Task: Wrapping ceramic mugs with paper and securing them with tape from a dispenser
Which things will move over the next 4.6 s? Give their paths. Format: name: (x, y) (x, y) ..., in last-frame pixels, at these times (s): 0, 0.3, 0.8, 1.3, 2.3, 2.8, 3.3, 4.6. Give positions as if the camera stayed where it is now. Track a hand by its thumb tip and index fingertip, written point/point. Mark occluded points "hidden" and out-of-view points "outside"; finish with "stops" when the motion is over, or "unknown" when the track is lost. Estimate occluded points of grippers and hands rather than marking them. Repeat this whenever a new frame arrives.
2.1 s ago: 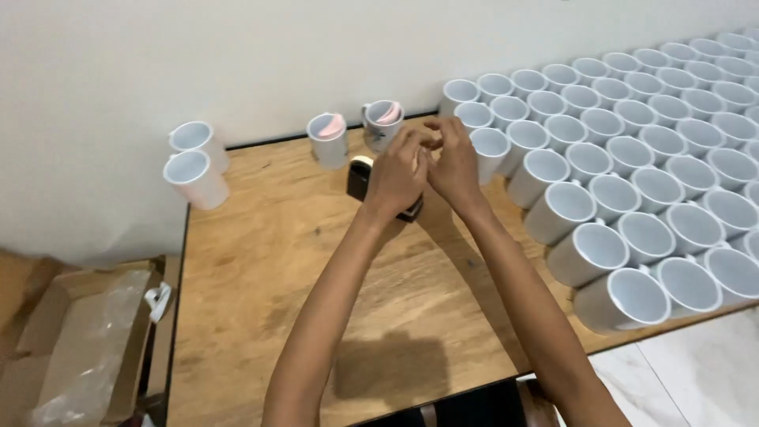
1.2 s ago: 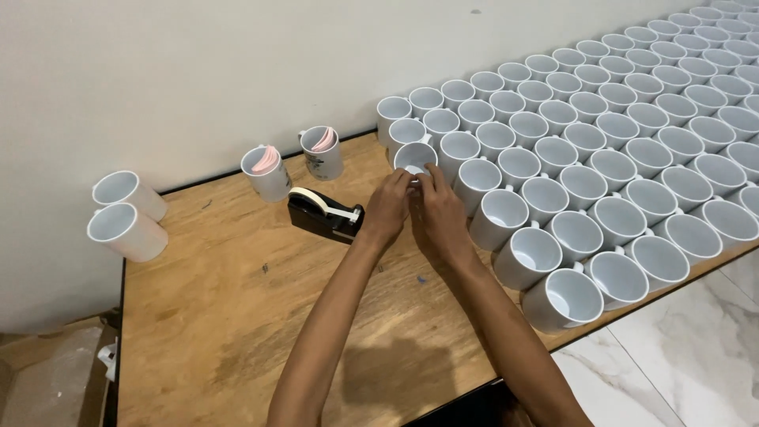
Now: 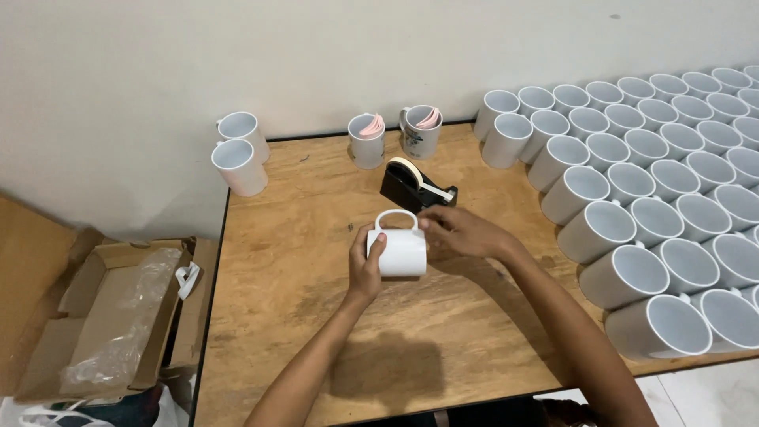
white ceramic mug: (397, 251) (406, 257) (406, 257) (409, 255) (407, 253) (413, 255) (409, 254) (419, 238)
pink paper sheet: hidden hidden (371, 127) (433, 214) (405, 259) (413, 265) (408, 269) (419, 239)
left hand: (383, 234)/(386, 226) (395, 244)/(392, 232) (398, 248)/(395, 231) (392, 239)/(385, 241) (397, 254)/(406, 240) (398, 261)/(408, 243) (387, 267)/(404, 242) (404, 257)/(390, 209)
right hand: (420, 220)/(417, 219) (395, 130)/(383, 122) (375, 127)/(377, 121) (436, 178)/(411, 180) (406, 274)/(406, 253) (414, 283)/(420, 260) (427, 290)/(430, 260) (436, 264)/(438, 217)

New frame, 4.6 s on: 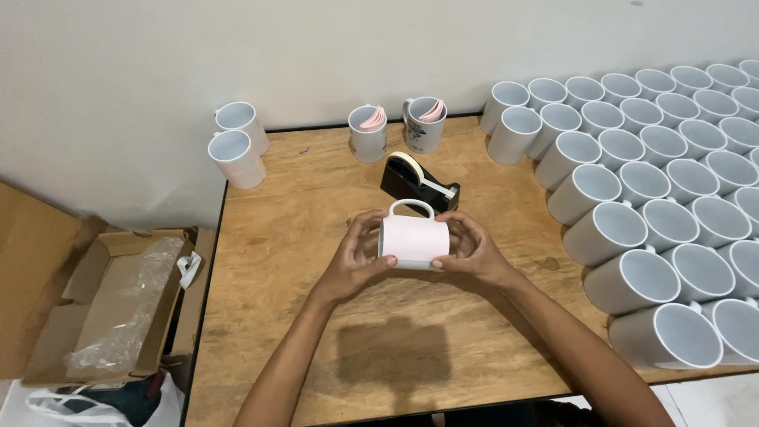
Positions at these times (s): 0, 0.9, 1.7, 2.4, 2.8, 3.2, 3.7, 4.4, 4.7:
small piece of tape: hidden hidden hidden hidden (457, 200) (488, 187) (435, 261) (432, 260) hidden
left hand: (398, 259)/(386, 209) (399, 261)/(389, 221) (406, 265)/(394, 225) (409, 270)/(397, 229) (407, 267)/(396, 229) (412, 264)/(394, 227) (420, 266)/(397, 228) (419, 263)/(396, 227) (409, 252)/(388, 223)
right hand: (432, 266)/(436, 217) (429, 267)/(431, 218) (446, 186)/(441, 185) (465, 198)/(468, 181) (461, 200)/(472, 187) (493, 191)/(510, 188) (433, 256)/(455, 269) (432, 259)/(450, 277) (433, 263)/(462, 251)

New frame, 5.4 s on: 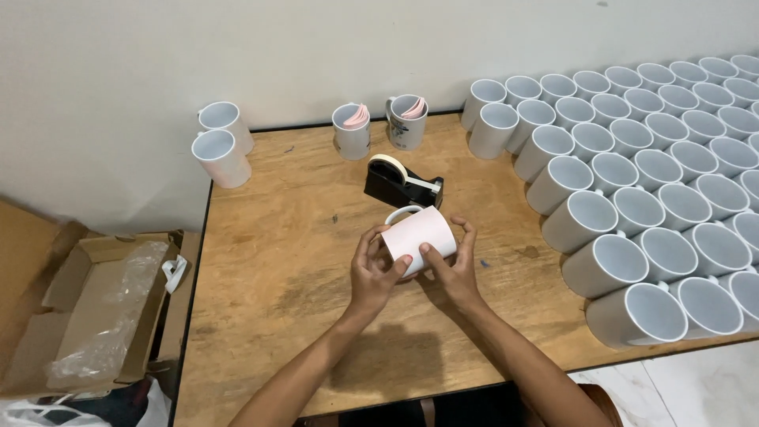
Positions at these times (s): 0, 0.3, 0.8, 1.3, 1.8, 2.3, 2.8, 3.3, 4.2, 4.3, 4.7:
white ceramic mug: (419, 241) (419, 241) (422, 241) (423, 241) (418, 243) (399, 255) (384, 264) (382, 272) stops
pink paper sheet: (417, 234) (418, 234) (422, 240) (423, 240) (421, 243) (398, 259) (381, 269) (376, 278) stops
left hand: (412, 257)/(389, 226) (412, 255)/(387, 227) (417, 267)/(387, 236) (422, 272)/(390, 238) (410, 265)/(389, 227) (381, 233)/(380, 217) (371, 233)/(382, 229) (375, 240)/(390, 240) stops
right hand: (426, 248)/(456, 221) (437, 245)/(457, 221) (429, 260)/(456, 218) (434, 261)/(456, 218) (467, 228)/(438, 210) (423, 239)/(415, 246) (412, 242)/(410, 251) (424, 212)/(436, 178) (431, 194)/(432, 193) (432, 201)/(435, 198) (432, 213)/(444, 203)

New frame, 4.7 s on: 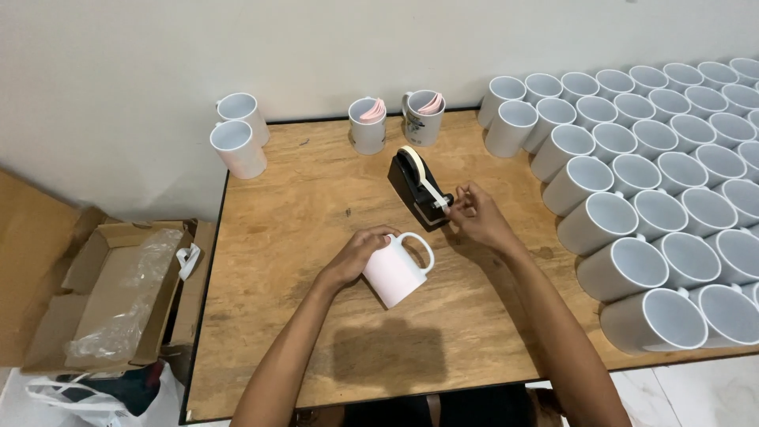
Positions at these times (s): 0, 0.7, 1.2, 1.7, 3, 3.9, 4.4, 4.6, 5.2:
white ceramic mug: (394, 270) (392, 281) (391, 282) (390, 283) (393, 282) (392, 283) (393, 282) (392, 280) (390, 235)
small piece of tape: (445, 208) (405, 274) hidden hidden hidden hidden hidden hidden hidden
left hand: (390, 241)/(404, 241) (397, 249)/(409, 253) (396, 248)/(410, 255) (396, 247)/(405, 256) (396, 248)/(411, 252) (398, 249)/(410, 254) (397, 248)/(409, 254) (394, 245)/(405, 250) (357, 205)/(369, 193)
right hand: (446, 212)/(459, 202) (406, 271)/(413, 252) (398, 269)/(404, 251) (395, 282)/(407, 251) (401, 269)/(401, 252) (402, 269)/(401, 250) (402, 270)/(403, 249) (405, 277)/(401, 247) (401, 265)/(404, 210)

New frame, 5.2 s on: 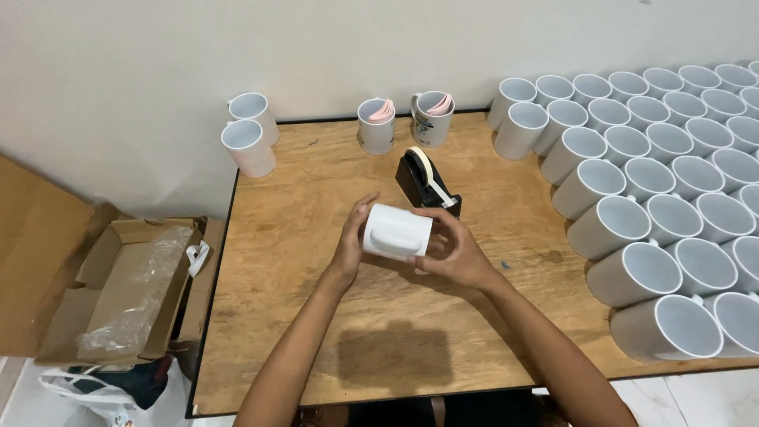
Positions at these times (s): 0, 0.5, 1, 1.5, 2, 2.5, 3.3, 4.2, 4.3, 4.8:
white ceramic mug: (397, 234) (392, 237) (398, 246) (397, 247) (402, 250) (397, 253) (399, 245) (404, 241) (405, 239) (405, 232)
pink paper sheet: hidden hidden hidden (438, 103) (433, 168) (404, 244) (400, 225) (404, 220) (405, 219) (405, 212)
left hand: (364, 204)/(376, 192) (369, 211)/(380, 203) (381, 224)/(386, 210) (379, 226)/(389, 216) (387, 229)/(396, 212) (390, 229)/(395, 205) (392, 213)/(393, 210) (389, 219)/(390, 225) (390, 218)/(389, 224) (387, 221)/(382, 199)
right hand: (407, 264)/(412, 209) (442, 146)/(431, 131) (451, 113)/(438, 112) (445, 102)/(445, 96) (450, 136)/(413, 145) (402, 228)/(379, 218) (407, 226)/(393, 216) (420, 217)/(413, 229) (420, 215)/(414, 226) (430, 220)/(423, 197)

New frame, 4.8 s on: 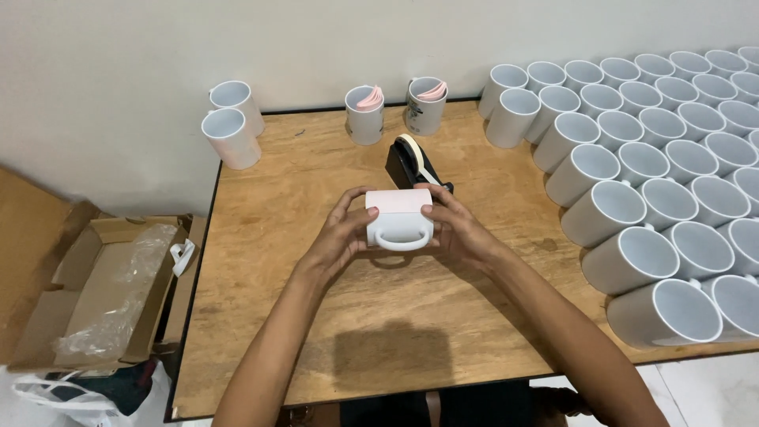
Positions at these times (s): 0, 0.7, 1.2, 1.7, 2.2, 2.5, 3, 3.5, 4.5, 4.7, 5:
pink paper sheet: (398, 200) (401, 204) (401, 202) (401, 202) (393, 200) (394, 203) (405, 215) (407, 216) (405, 208) stops
small piece of tape: hidden hidden hidden hidden hidden hidden hidden hidden (434, 210) (418, 218) (415, 223)
left hand: (379, 209)/(373, 187) (386, 222)/(376, 188) (383, 217)/(377, 185) (382, 216)/(379, 187) (377, 211)/(372, 189) (379, 215)/(370, 194) (393, 227)/(382, 201) (396, 229)/(385, 199) (397, 222)/(378, 199) (398, 222)/(375, 200) (403, 227)/(378, 201)
right hand: (424, 207)/(417, 185) (428, 212)/(420, 184) (430, 212)/(420, 185) (428, 210)/(418, 184) (426, 205)/(421, 180) (444, 192)/(444, 183) (439, 185)/(437, 182) (446, 193)/(449, 188) (440, 207)/(459, 193) (424, 215)/(441, 210) (417, 219)/(439, 219)

